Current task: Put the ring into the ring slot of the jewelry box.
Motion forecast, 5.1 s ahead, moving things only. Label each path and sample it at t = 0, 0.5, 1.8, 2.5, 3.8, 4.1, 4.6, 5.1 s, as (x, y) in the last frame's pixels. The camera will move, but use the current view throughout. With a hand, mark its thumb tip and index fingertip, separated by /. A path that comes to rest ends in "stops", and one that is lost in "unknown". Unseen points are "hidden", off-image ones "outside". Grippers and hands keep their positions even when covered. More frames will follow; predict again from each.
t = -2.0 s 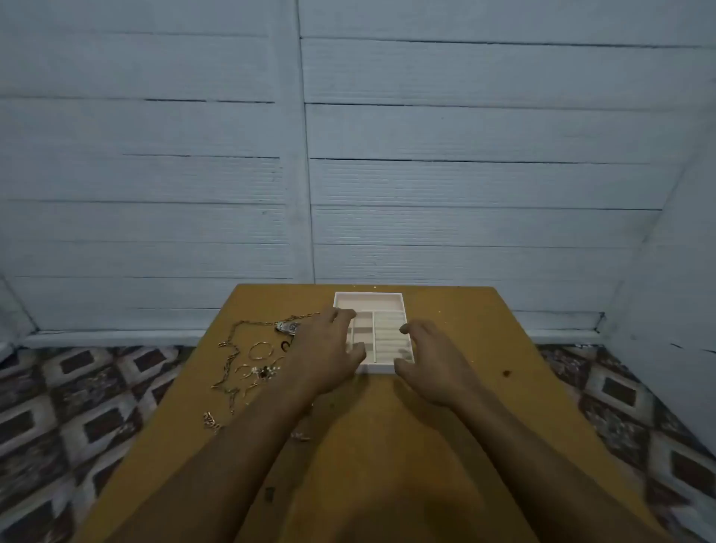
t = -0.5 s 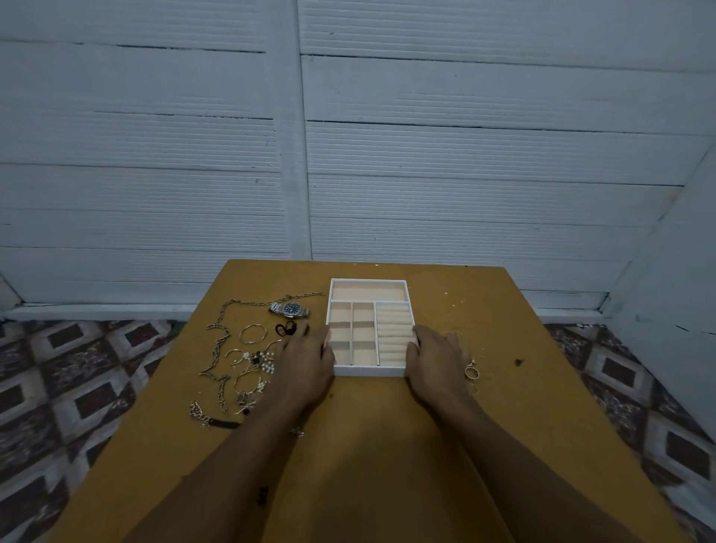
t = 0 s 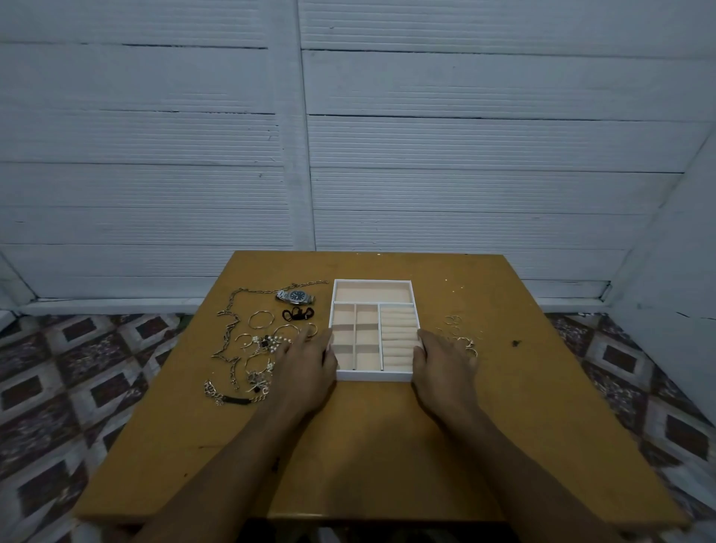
white jewelry box: (375, 328) (375, 344) (376, 357) stops
thin silver ring: hidden hidden hidden hidden (467, 361) (469, 360) (471, 356) (448, 347)
left hand: (330, 342)/(330, 321) (329, 361)/(328, 337) (429, 354)/(419, 346) (433, 357)/(428, 346) (430, 363)/(427, 340) (431, 362)/(428, 340) (438, 344)/(433, 345) (382, 321)/(379, 318)
right hand: (420, 342)/(417, 330) (425, 362)/(422, 344) (455, 352)/(453, 351) (456, 352)/(458, 356) (477, 352)/(466, 358) (478, 353)/(468, 358) (480, 354)/(473, 358) (451, 342)/(447, 345)

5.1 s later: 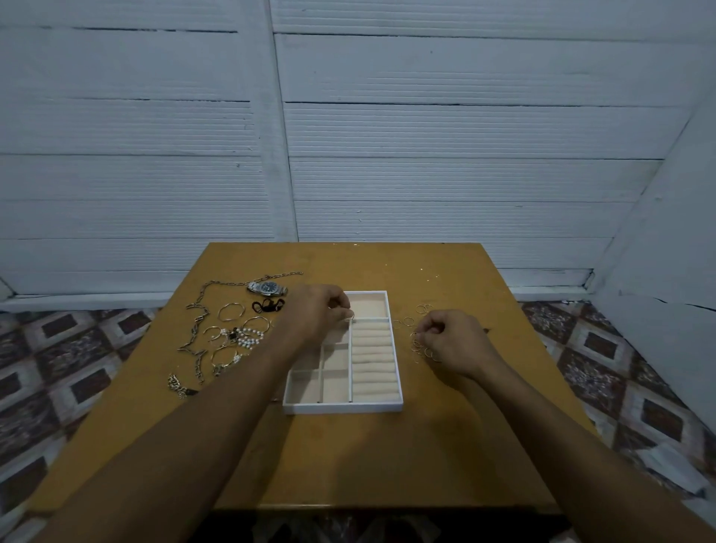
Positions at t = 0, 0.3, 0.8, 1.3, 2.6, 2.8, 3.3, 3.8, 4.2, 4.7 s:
thin gold ring: (350, 316) (362, 321) (360, 327) stops
thin silver ring: (415, 336) (413, 337) (406, 336) (389, 329) (368, 328) stops
left hand: (350, 311)/(347, 309) (362, 315)/(360, 313) (343, 336)/(357, 327) (343, 341)/(362, 322) (328, 330)/(334, 315) (337, 327)/(342, 313) (415, 345)/(409, 336) (422, 352)/(409, 344) (419, 351)/(411, 343) (385, 320)/(373, 321)
right hand: (418, 332)/(414, 335) (419, 334)/(413, 336) (412, 335)/(406, 339) (397, 320)/(389, 326) (379, 324)/(368, 320) (384, 323)/(372, 314) (451, 335)/(443, 329) (433, 346)/(429, 344) (428, 349)/(432, 347) (425, 339)/(425, 342)

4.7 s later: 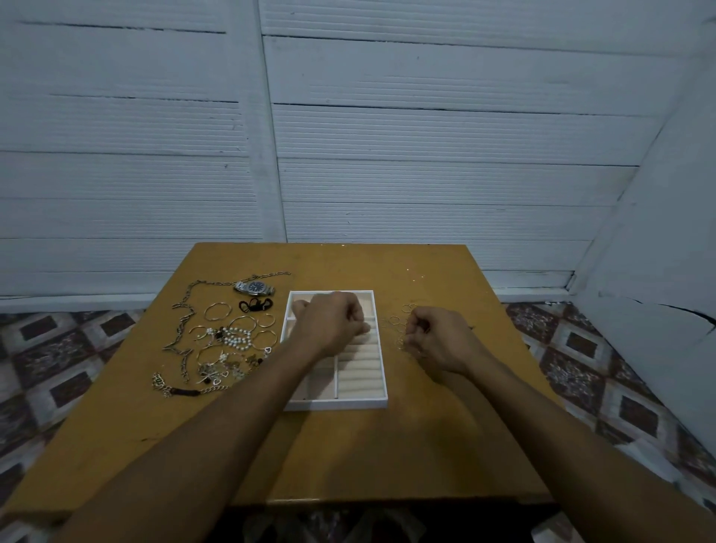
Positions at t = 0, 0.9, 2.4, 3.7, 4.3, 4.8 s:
thin gold ring: (367, 325) (326, 327) (343, 329) (347, 334) hidden hidden
thin metal ring: (404, 344) (368, 323) stops
left hand: (371, 319)/(359, 319) (321, 321)/(322, 321) (343, 317)/(346, 315) (336, 340)/(351, 323) (357, 316)/(361, 307) (385, 318)/(380, 309)
right hand: (410, 337)/(410, 339) (376, 316)/(370, 320) (378, 323)/(370, 312) (400, 324)/(392, 316) (420, 319)/(418, 310) (396, 316)/(402, 313)

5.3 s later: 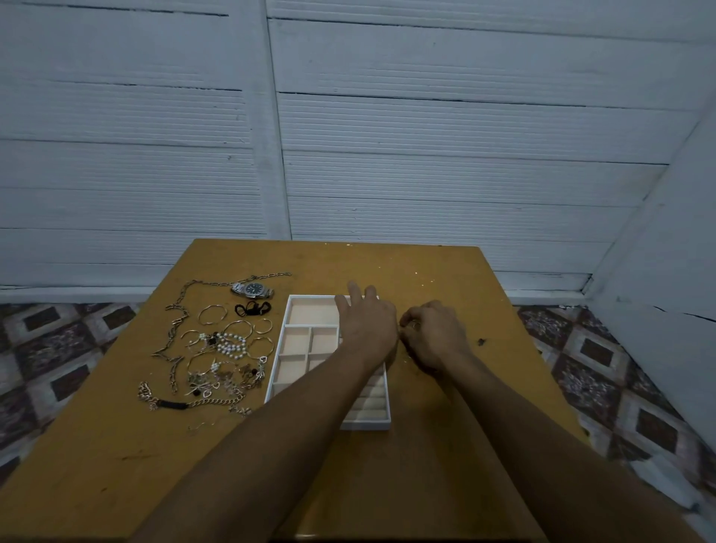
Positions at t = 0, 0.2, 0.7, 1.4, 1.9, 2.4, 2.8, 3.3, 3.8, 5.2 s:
small gold ring: hidden hidden hidden hidden hidden (379, 311) (367, 338) (361, 344) (360, 343) hidden
small silver ring: hidden hidden hidden hidden hidden (426, 336) (414, 345) (393, 338) (372, 335) hidden
left hand: (385, 322)/(379, 305) (390, 321)/(382, 308) (391, 330)/(389, 313) (386, 332)/(379, 310) (391, 316)/(385, 302) (378, 308)/(377, 305) (365, 333)/(368, 330) (364, 336)/(366, 333) (352, 340)/(365, 335) (381, 341)/(377, 319)
right hand: (400, 323)/(401, 320) (402, 324)/(402, 325) (399, 325)/(394, 322) (422, 319)/(426, 320) (429, 327)/(439, 328) (428, 333)/(436, 334) (416, 344)/(421, 348) (394, 335)/(402, 337) (378, 330)/(379, 334) (418, 320)/(414, 312)

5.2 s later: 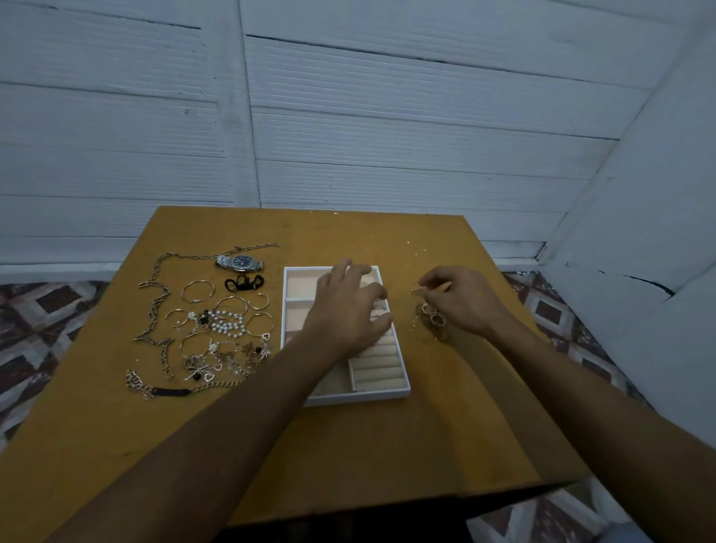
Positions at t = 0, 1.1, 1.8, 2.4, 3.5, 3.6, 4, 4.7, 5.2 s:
small gold ring: hidden hidden (398, 304) (360, 323) (355, 326) (356, 326) hidden hidden hidden
small thin ring: hidden (433, 304) (445, 310) (379, 320) (370, 323) stops
left hand: (393, 312)/(385, 289) (416, 320)/(405, 309) (398, 300)/(395, 299) (359, 317)/(359, 315) (337, 349)/(354, 335) (341, 346)/(356, 333) (341, 329)/(346, 315) (321, 328)/(328, 305) (339, 329)/(346, 305)
right hand: (425, 289)/(419, 281) (431, 304)/(437, 305) (444, 309)/(445, 310) (382, 316)/(384, 318) (374, 317)/(374, 319) (373, 316)/(374, 317) (368, 315)/(366, 317) (377, 323)/(364, 310) (384, 326)/(368, 313)

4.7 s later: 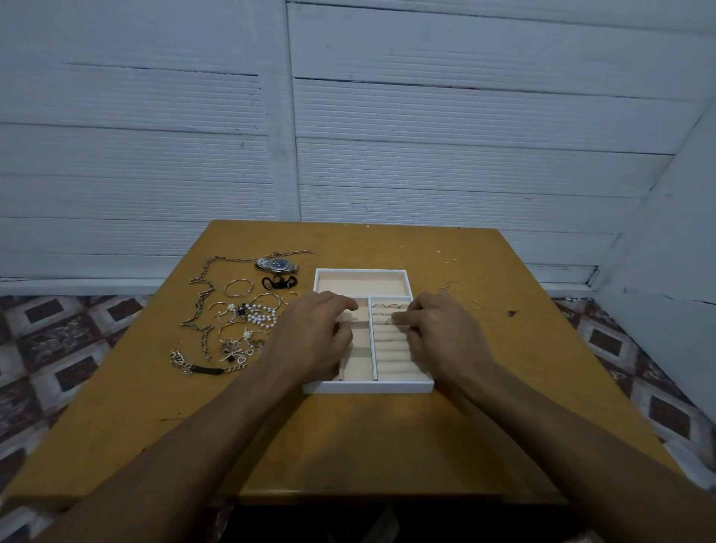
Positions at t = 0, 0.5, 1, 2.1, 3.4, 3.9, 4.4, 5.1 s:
small gold ring: hidden hidden hidden hidden (374, 315) (375, 316) (380, 320) (385, 327)
small thin ring: hidden hidden hidden (469, 337) (406, 319) (409, 320) hidden hidden
left hand: (346, 318)/(354, 299) (363, 320)/(371, 298) (436, 321)/(429, 308) (441, 311)/(432, 301) (373, 308)/(373, 309) (374, 308)/(376, 307) (384, 313)/(384, 312) (384, 319)/(392, 315)
right hand: (402, 318)/(389, 306) (408, 321)/(393, 310) (479, 303)/(469, 299) (467, 338)/(474, 337) (409, 313)/(411, 318) (415, 315)/(408, 316) (445, 313)/(436, 307) (459, 315)/(450, 312)

